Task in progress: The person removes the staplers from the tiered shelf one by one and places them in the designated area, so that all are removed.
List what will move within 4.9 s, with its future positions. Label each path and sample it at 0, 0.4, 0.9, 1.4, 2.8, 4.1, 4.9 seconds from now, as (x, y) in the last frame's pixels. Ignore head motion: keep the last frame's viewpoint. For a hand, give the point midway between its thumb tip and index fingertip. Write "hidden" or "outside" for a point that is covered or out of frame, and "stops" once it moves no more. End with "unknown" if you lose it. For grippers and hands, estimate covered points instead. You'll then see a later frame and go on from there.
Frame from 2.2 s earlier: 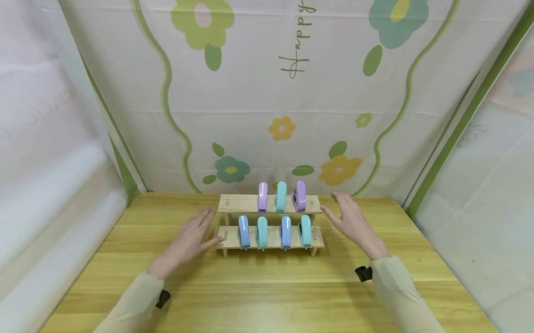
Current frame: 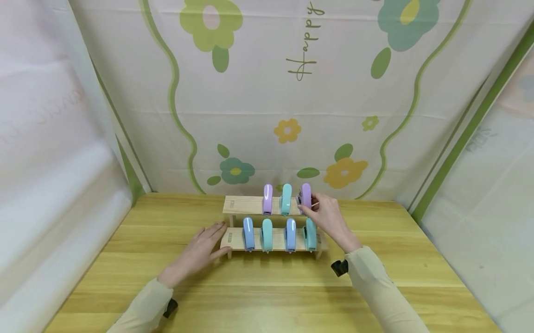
purple mini stapler: (305, 196) (305, 196) (306, 195) (311, 195) (343, 200) (354, 217) (349, 220)
right hand: (304, 205) (304, 205) (305, 204) (312, 202) (347, 208) (357, 223) (351, 228)

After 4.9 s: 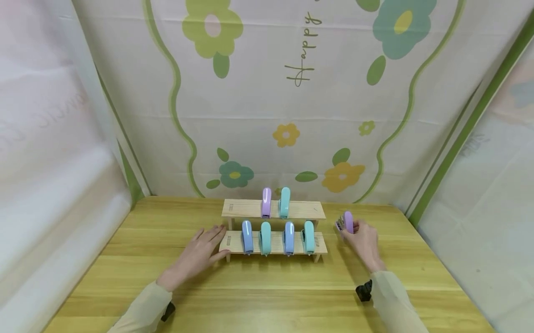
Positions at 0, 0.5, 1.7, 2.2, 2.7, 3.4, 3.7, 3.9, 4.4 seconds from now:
right hand: (348, 230) (347, 233) (346, 235) (347, 236) (347, 235) (348, 219) (340, 214) (333, 212) (311, 209)

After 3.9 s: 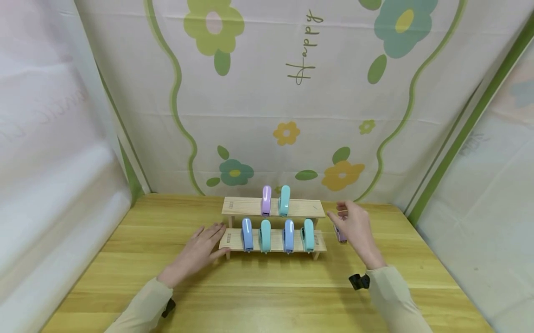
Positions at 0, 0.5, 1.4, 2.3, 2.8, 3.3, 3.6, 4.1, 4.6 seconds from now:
teal mini stapler: (285, 200) (285, 200) (285, 200) (284, 198) (286, 198) (287, 198) (288, 197) (297, 195) (314, 195)
right hand: (333, 210) (311, 208) (288, 206) (281, 208) (285, 208) (285, 207) (287, 206) (298, 204) (315, 203)

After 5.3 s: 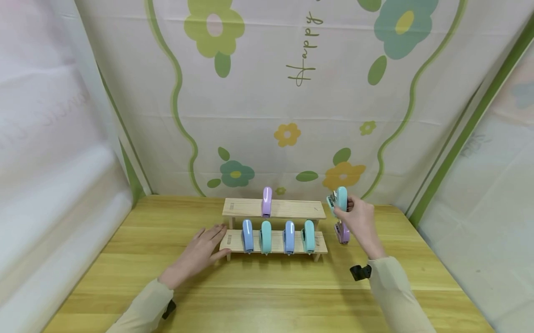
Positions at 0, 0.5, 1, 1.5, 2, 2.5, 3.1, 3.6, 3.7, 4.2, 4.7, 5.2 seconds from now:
teal mini stapler: (339, 200) (352, 205) (363, 211) (367, 218) (367, 221) (367, 225) (365, 227) (364, 228) stops
right hand: (341, 206) (355, 212) (366, 218) (369, 224) (370, 229) (370, 232) (369, 234) (369, 235) (369, 236) (369, 236) (369, 237) (373, 230)

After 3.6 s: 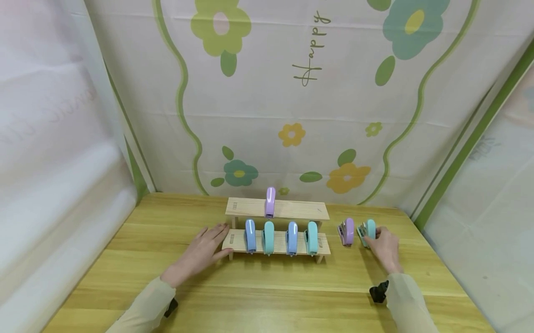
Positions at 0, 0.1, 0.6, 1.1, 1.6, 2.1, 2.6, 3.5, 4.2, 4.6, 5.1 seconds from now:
right hand: (373, 238) (373, 239) (373, 239) (373, 240) (377, 233) (371, 219) (346, 212) (296, 209) (277, 208) (272, 206) (267, 208)

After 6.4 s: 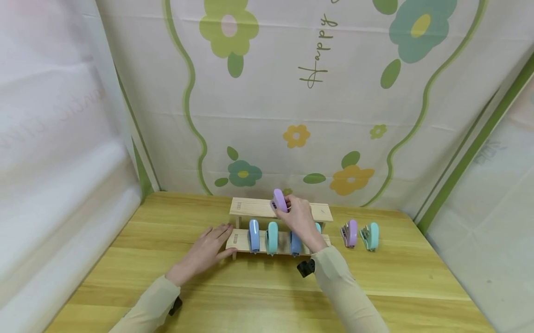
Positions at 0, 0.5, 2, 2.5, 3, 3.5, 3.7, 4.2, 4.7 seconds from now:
purple mini stapler: (279, 201) (284, 201) (336, 202) (354, 205) (367, 212) (378, 217) (383, 219) (390, 223) (392, 226)
right hand: (279, 207) (286, 207) (340, 207) (358, 211) (372, 218) (385, 224) (390, 225) (398, 229) (400, 233)

